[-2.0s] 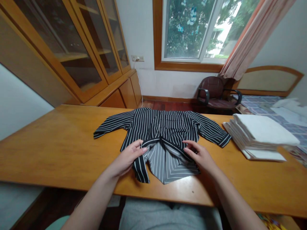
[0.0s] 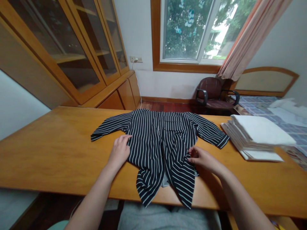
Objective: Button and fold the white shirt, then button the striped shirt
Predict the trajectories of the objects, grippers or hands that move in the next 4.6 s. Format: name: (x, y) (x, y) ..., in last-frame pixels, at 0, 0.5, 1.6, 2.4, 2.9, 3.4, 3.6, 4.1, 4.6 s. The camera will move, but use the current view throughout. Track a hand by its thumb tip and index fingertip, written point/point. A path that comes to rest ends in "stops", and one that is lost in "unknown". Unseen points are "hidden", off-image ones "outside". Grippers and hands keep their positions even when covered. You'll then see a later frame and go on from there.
black shirt with white stripes: (162, 142) (162, 142) (161, 141) (161, 138) (160, 135) (160, 134) (161, 133) (161, 134) (161, 137)
right hand: (189, 160)/(189, 154) (185, 160)/(185, 155) (174, 144)/(172, 136) (181, 179)/(176, 164) (183, 151)/(182, 153) (186, 152)/(184, 153) (186, 152)/(189, 157) (183, 154)/(191, 160) (191, 153)/(198, 160)

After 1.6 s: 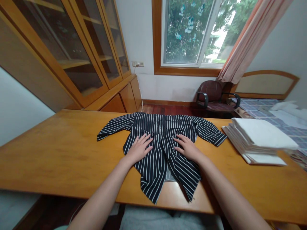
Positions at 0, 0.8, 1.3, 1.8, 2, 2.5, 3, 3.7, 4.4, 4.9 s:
black shirt with white stripes: (163, 144) (163, 141) (161, 138) (161, 136) (162, 136) (163, 137) (163, 140) (163, 142) (163, 145) (163, 146)
right hand: (176, 147)/(173, 139) (183, 182)/(178, 167) (184, 154)/(184, 156) (188, 155)/(185, 156) (188, 155)/(191, 160) (185, 157)/(193, 164) (192, 156)/(199, 164) (192, 159)/(203, 165) (184, 188)/(182, 185) (167, 166)/(164, 158)

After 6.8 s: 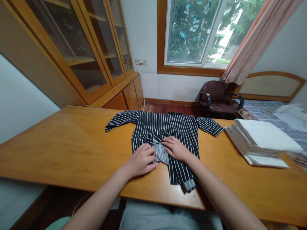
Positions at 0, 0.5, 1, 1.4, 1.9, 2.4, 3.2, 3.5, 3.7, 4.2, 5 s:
black shirt with white stripes: (166, 137) (165, 138) (166, 142) (166, 143) (167, 145) (166, 145) (166, 144) stops
left hand: (156, 163)/(154, 161) (154, 170)/(153, 172) (150, 183)/(148, 185) (153, 145)/(151, 135) (160, 171)/(166, 170) (163, 144)/(164, 145) (161, 139)/(163, 140) (162, 140)/(163, 140) (163, 143)/(164, 142) (164, 144)/(165, 144) (166, 142)/(167, 142)
right hand: (165, 149)/(160, 143) (165, 149)/(161, 144) (167, 146)/(162, 144) (173, 145)/(170, 145) (174, 147)/(172, 147) (166, 150)/(170, 145) (168, 144)/(170, 144) (172, 143)/(172, 145) (174, 143)/(173, 144) (172, 142)/(170, 142) (171, 139)/(171, 141)

